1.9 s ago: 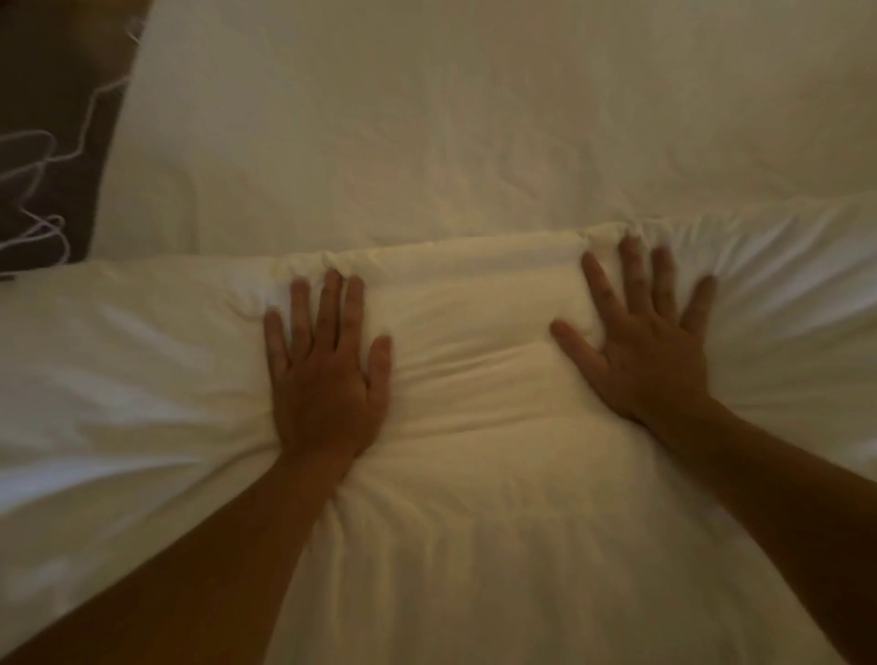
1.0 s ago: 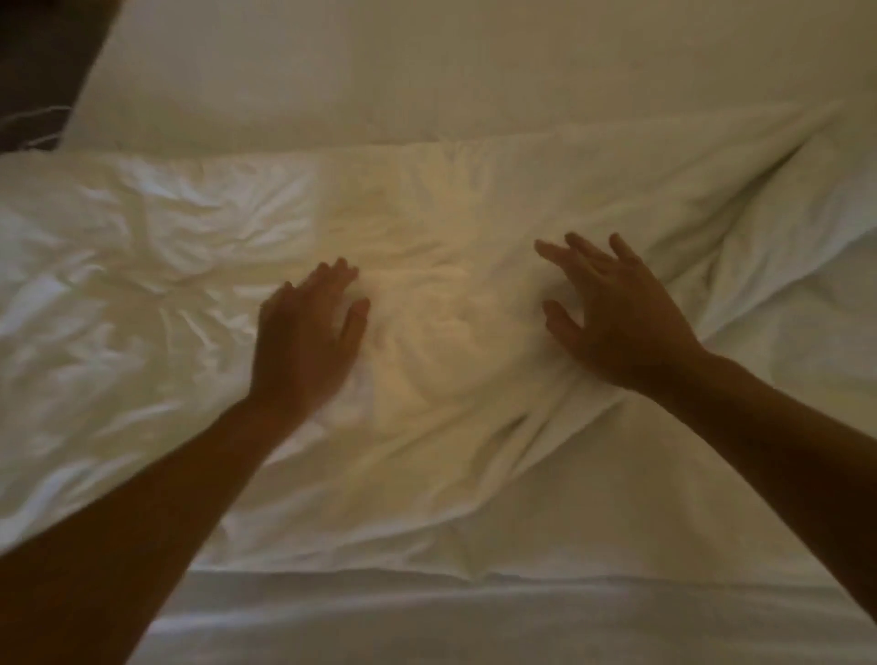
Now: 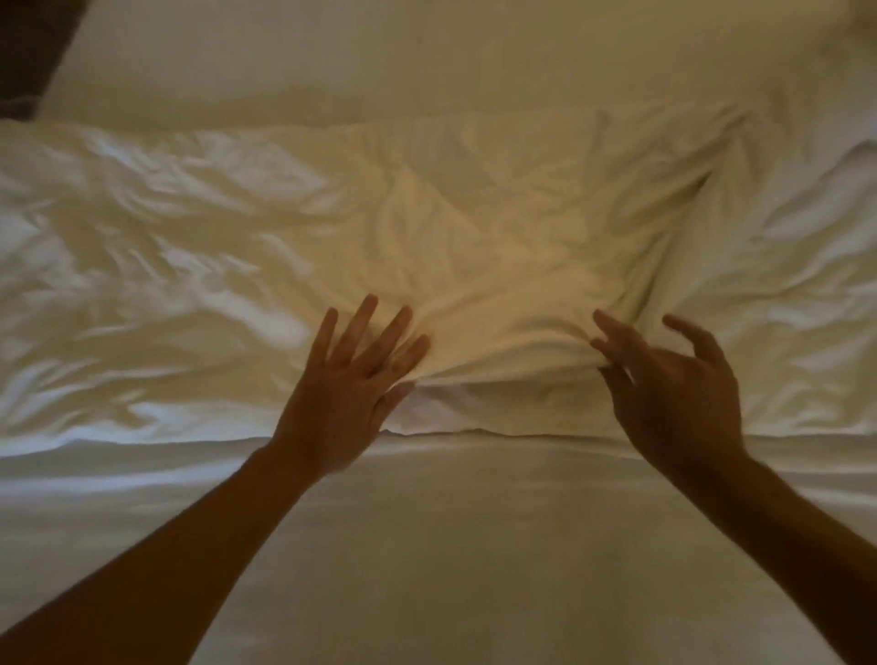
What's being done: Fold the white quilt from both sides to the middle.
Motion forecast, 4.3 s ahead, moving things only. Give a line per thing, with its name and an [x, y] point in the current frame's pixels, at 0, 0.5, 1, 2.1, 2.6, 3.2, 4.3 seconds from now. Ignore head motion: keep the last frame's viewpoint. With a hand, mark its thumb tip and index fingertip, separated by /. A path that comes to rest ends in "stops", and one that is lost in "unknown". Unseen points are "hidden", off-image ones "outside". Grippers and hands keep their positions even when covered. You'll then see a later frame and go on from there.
white quilt: [459, 274] [434, 278] [402, 286] [417, 291] [424, 271] [428, 252] [584, 273]
left hand: [408, 376]/[423, 334] [349, 333]/[324, 286] [346, 359]/[321, 316] [346, 252]/[333, 225] [375, 190]/[361, 148] [379, 197]/[365, 161] [656, 304]/[634, 281]
right hand: [614, 355]/[607, 311] [502, 347]/[509, 310] [460, 334]/[473, 287] [499, 249]/[538, 205] [371, 175]/[364, 133] [468, 183]/[505, 137] [772, 238]/[720, 184]

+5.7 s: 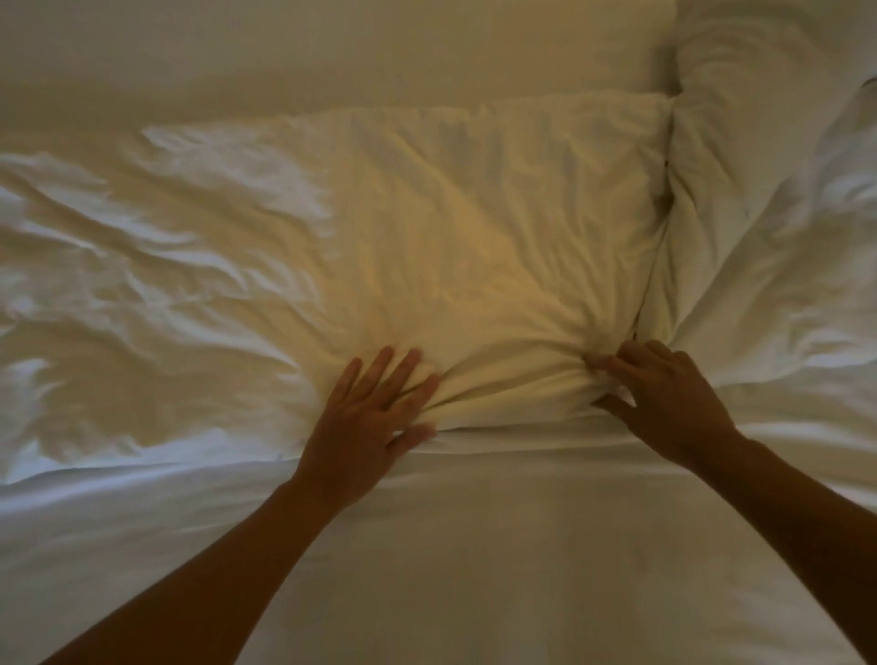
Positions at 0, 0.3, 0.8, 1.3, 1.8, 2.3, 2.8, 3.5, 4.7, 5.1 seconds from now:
white quilt: [438, 274] [424, 279] [398, 270] [377, 285] [365, 282] [395, 260] [434, 239] [445, 246] [540, 242] [557, 241]
left hand: [429, 420]/[433, 375] [431, 428]/[436, 393] [347, 357]/[312, 305] [353, 348]/[313, 299] [353, 185]/[333, 150] [368, 200]/[340, 162] [404, 172]/[394, 136] [411, 171]/[398, 149] [697, 293]/[659, 245] [657, 311]/[627, 259]
right hand: [603, 407]/[595, 364] [612, 430]/[599, 388] [346, 347]/[350, 300] [447, 322]/[478, 286] [356, 211]/[365, 170] [450, 192]/[473, 173] [492, 139]/[507, 105] [497, 154]/[518, 127] [753, 224]/[737, 171] [757, 218]/[733, 162]

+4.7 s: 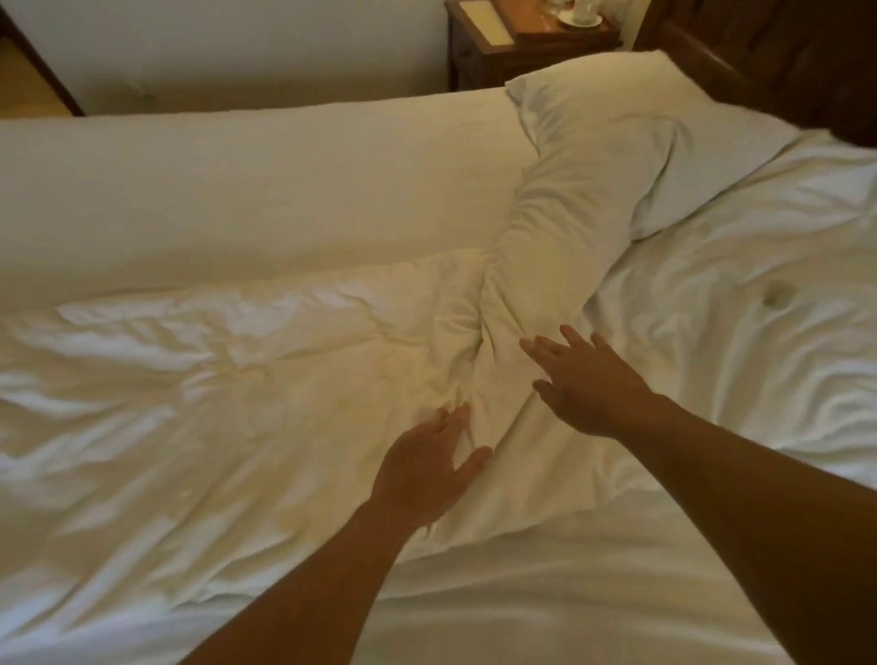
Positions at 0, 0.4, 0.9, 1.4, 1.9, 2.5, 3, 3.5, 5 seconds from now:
white quilt: [356, 404] [383, 397] [386, 399] [401, 403] [431, 405] [414, 402] [411, 403] [419, 418] [432, 405]
left hand: [487, 444]/[467, 396] [479, 453]/[454, 404] [475, 457]/[483, 417] [513, 450]/[493, 414] [549, 544]/[552, 505] [432, 469]/[405, 420] [439, 462]/[403, 417] [409, 331]/[387, 296] [410, 337]/[381, 299]
right hand: [533, 378]/[522, 332] [555, 364]/[526, 321] [564, 374]/[542, 347] [576, 367]/[572, 371] [653, 496]/[652, 494] [414, 458]/[416, 410] [514, 433]/[549, 374] [405, 357]/[409, 304] [502, 305]/[485, 277]

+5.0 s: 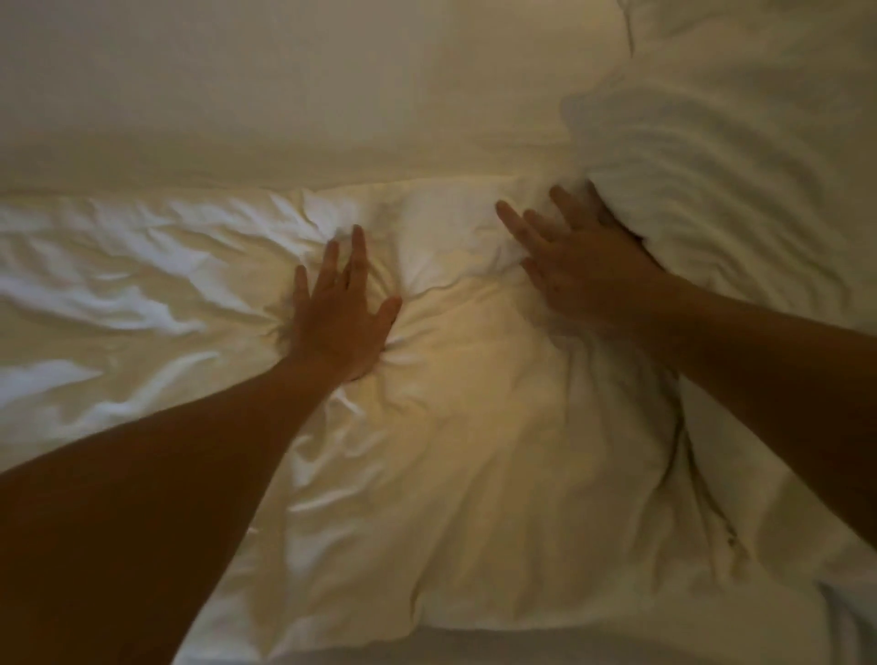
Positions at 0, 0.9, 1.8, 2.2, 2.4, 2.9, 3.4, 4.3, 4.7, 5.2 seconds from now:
white quilt: [411, 398] [597, 359] [654, 361] [597, 356] [597, 339] [595, 338] [639, 345] [706, 351] [713, 354] [738, 362]
left hand: [392, 294]/[353, 232] outside outside outside outside/[849, 372] outside/[796, 368] outside/[857, 377] [805, 236]/[716, 200] outside outside
right hand: [533, 263]/[514, 212] outside outside outside outside outside outside outside outside outside

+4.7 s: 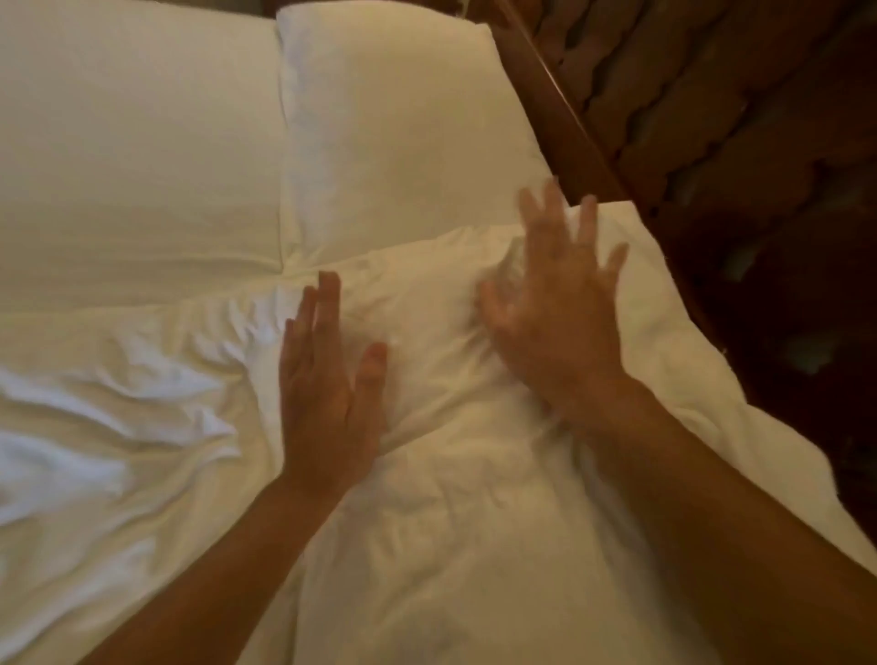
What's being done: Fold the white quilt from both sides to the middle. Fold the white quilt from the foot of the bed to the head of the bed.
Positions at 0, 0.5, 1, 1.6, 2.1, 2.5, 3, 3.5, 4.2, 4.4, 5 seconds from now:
white quilt: [391, 459] [451, 442] [446, 499] [420, 485] [431, 522] [358, 518] outside stops
left hand: [372, 336]/[326, 278] [462, 323]/[425, 272] [492, 397]/[454, 299] [621, 602]/[532, 459] outside/[587, 568] outside/[565, 530] unknown
right hand: [485, 275]/[522, 192] [526, 294]/[549, 247] [521, 303]/[554, 234] [616, 455]/[652, 402] [672, 546]/[708, 484] [638, 529]/[668, 468] outside unknown

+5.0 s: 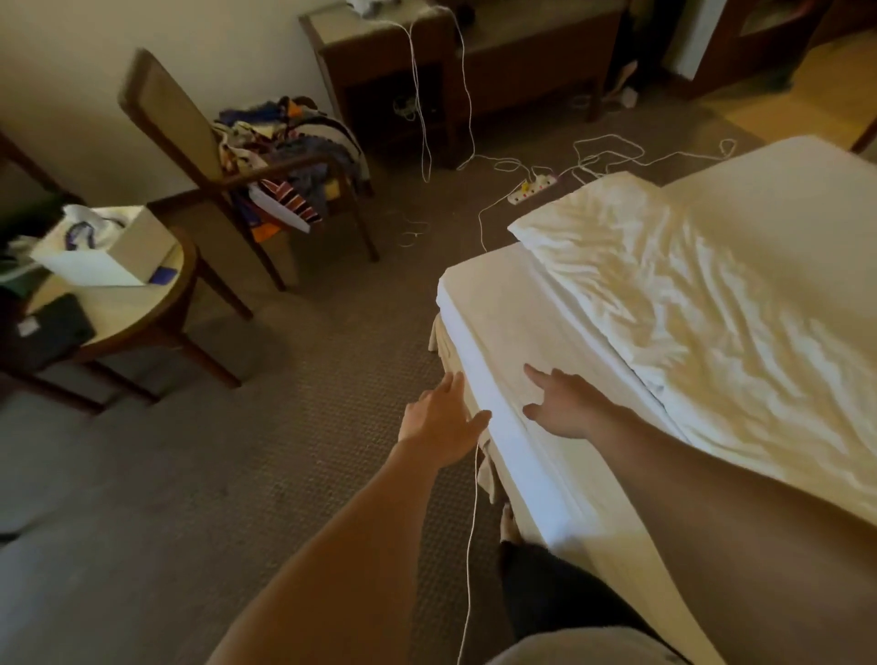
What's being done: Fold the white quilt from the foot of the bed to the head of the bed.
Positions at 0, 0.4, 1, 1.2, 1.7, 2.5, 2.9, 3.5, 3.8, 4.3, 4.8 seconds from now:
white quilt: [733, 357] [733, 357] [733, 357] [733, 357] [733, 357] [733, 357] [733, 357] [598, 201] [593, 197] [597, 198] [594, 180]
left hand: [490, 411]/[460, 368] [485, 279]/[465, 255] [516, 195]/[514, 183] [529, 174]/[531, 163] [532, 148]/[547, 140] [581, 170]/[615, 162] [587, 184]/[630, 183] [592, 184]/[633, 177] [626, 178]/[638, 175] [622, 179]/[637, 177] [621, 168]/[618, 174]
right hand: [523, 405]/[525, 358] [513, 282]/[516, 256] [547, 206]/[563, 194] [550, 197]/[570, 186] [543, 174]/[571, 171] [559, 193]/[580, 206] [567, 194]/[582, 210] [551, 202]/[567, 213] [559, 208]/[572, 209] [530, 221]/[548, 216] [540, 212]/[545, 208]

